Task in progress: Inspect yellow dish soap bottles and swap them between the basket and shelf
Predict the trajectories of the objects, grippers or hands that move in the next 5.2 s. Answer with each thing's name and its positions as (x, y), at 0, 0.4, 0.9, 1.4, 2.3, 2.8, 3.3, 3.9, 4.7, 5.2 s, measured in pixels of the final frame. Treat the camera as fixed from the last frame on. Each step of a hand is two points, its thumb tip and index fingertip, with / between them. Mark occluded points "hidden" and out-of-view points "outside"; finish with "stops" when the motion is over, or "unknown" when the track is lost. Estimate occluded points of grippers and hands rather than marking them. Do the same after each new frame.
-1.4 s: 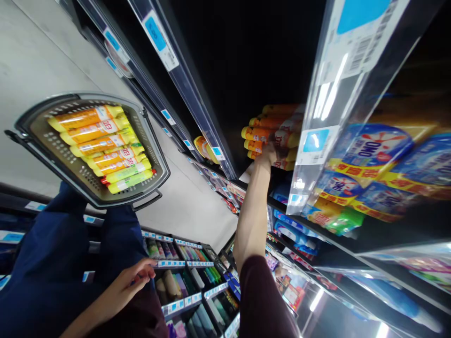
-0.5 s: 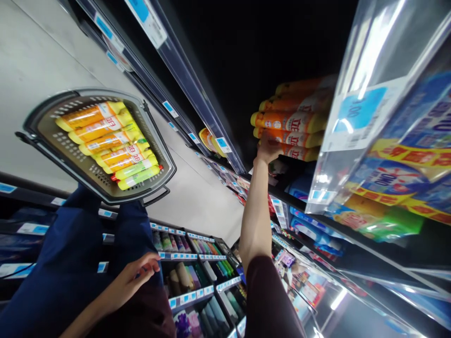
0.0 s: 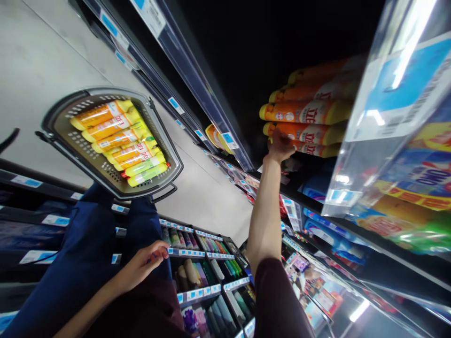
orange-yellow dish soap bottle: (120, 138) (120, 138) (120, 138) (123, 139) hidden hidden (178, 314) outside outside hidden
left hand: (166, 253)/(170, 249) (148, 208)/(152, 207) (108, 165)/(104, 158) (120, 153)/(115, 142) unknown

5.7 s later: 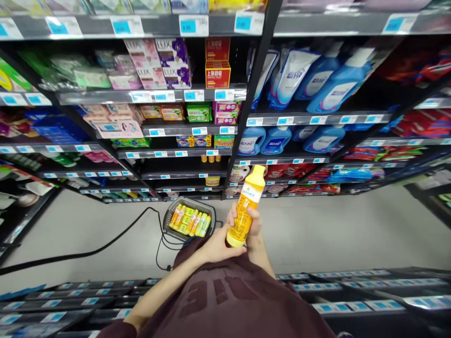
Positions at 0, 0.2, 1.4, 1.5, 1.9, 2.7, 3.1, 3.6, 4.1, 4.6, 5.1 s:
orange-yellow dish soap bottle: (246, 207) (250, 210) (243, 222) (242, 223) (242, 222) (243, 220) (243, 219) (245, 218) (246, 219) (247, 221) (236, 223)
left hand: (246, 253)/(242, 230) (240, 250)/(240, 232) (238, 258)/(236, 238) (239, 261)/(236, 242) (238, 259)/(234, 242) (239, 260)/(236, 242) (238, 260)/(235, 243) (236, 253)/(234, 230) (236, 241)/(239, 237) (237, 248)/(238, 236) (236, 249)/(235, 231)
right hand: (248, 210)/(237, 201) (254, 206)/(241, 197) (265, 199)/(235, 202) (266, 199)/(234, 204) (265, 197)/(239, 202) (263, 198)/(237, 202) (262, 197)/(238, 201) (267, 197)/(243, 199) (267, 198)/(245, 198) (261, 195)/(240, 195) (242, 199)/(239, 189)

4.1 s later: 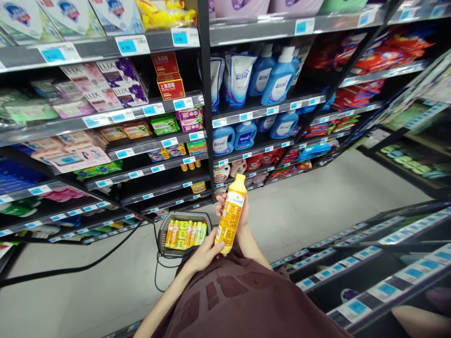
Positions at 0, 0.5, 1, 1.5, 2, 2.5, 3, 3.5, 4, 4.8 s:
orange-yellow dish soap bottle: (230, 216) (231, 218) (222, 223) (220, 216) (219, 217) (219, 218) (217, 217) (212, 218) (209, 222) (219, 215)
left hand: (225, 241)/(229, 236) (228, 248)/(227, 235) (228, 248)/(224, 232) (227, 244)/(215, 220) (228, 250)/(225, 240) (229, 258)/(225, 241) (228, 256)/(222, 239) (221, 258)/(219, 241) unknown
right hand: (244, 191)/(225, 197) (238, 189)/(219, 195) (221, 198)/(217, 190) (229, 188)/(222, 187) (227, 190)/(214, 194) (228, 190)/(214, 197) (226, 189)/(212, 193) (221, 194)/(207, 194) (206, 237)/(203, 209) (227, 193)/(216, 196)

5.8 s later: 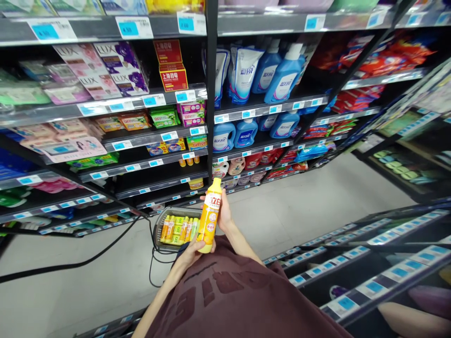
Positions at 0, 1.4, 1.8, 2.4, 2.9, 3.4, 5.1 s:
orange-yellow dish soap bottle: (209, 217) (214, 227) (211, 229) stops
right hand: (224, 189)/(207, 193) (219, 194)/(210, 192) (216, 192)/(209, 197) (213, 193)/(209, 198) (212, 193)/(209, 200) unknown

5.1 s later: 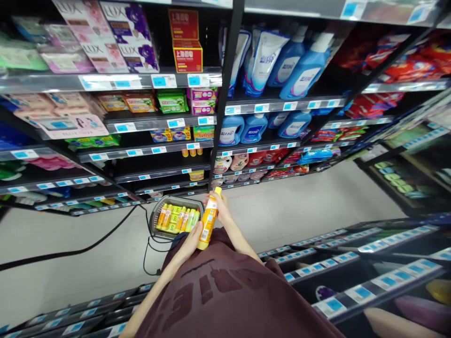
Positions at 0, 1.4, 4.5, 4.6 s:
orange-yellow dish soap bottle: (209, 220) (192, 203) (202, 152) (202, 152)
left hand: (203, 221)/(209, 223) (164, 211)/(177, 212) (178, 231)/(176, 229) (179, 231)/(177, 229)
right hand: (210, 192)/(211, 193) (170, 192)/(175, 189) (205, 244)/(206, 240) (207, 246)/(206, 241)

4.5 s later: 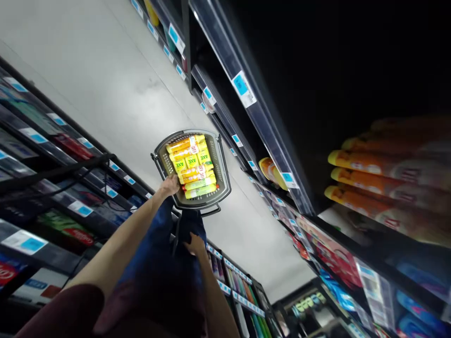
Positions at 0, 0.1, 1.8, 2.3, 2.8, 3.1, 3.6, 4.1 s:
orange-yellow dish soap bottle: (195, 173) (197, 172) hidden (233, 284) (257, 310) outside outside outside
right hand: (184, 244)/(189, 233) (184, 246)/(189, 232) (191, 234)/(197, 222) (252, 316)/(235, 308) outside outside outside unknown

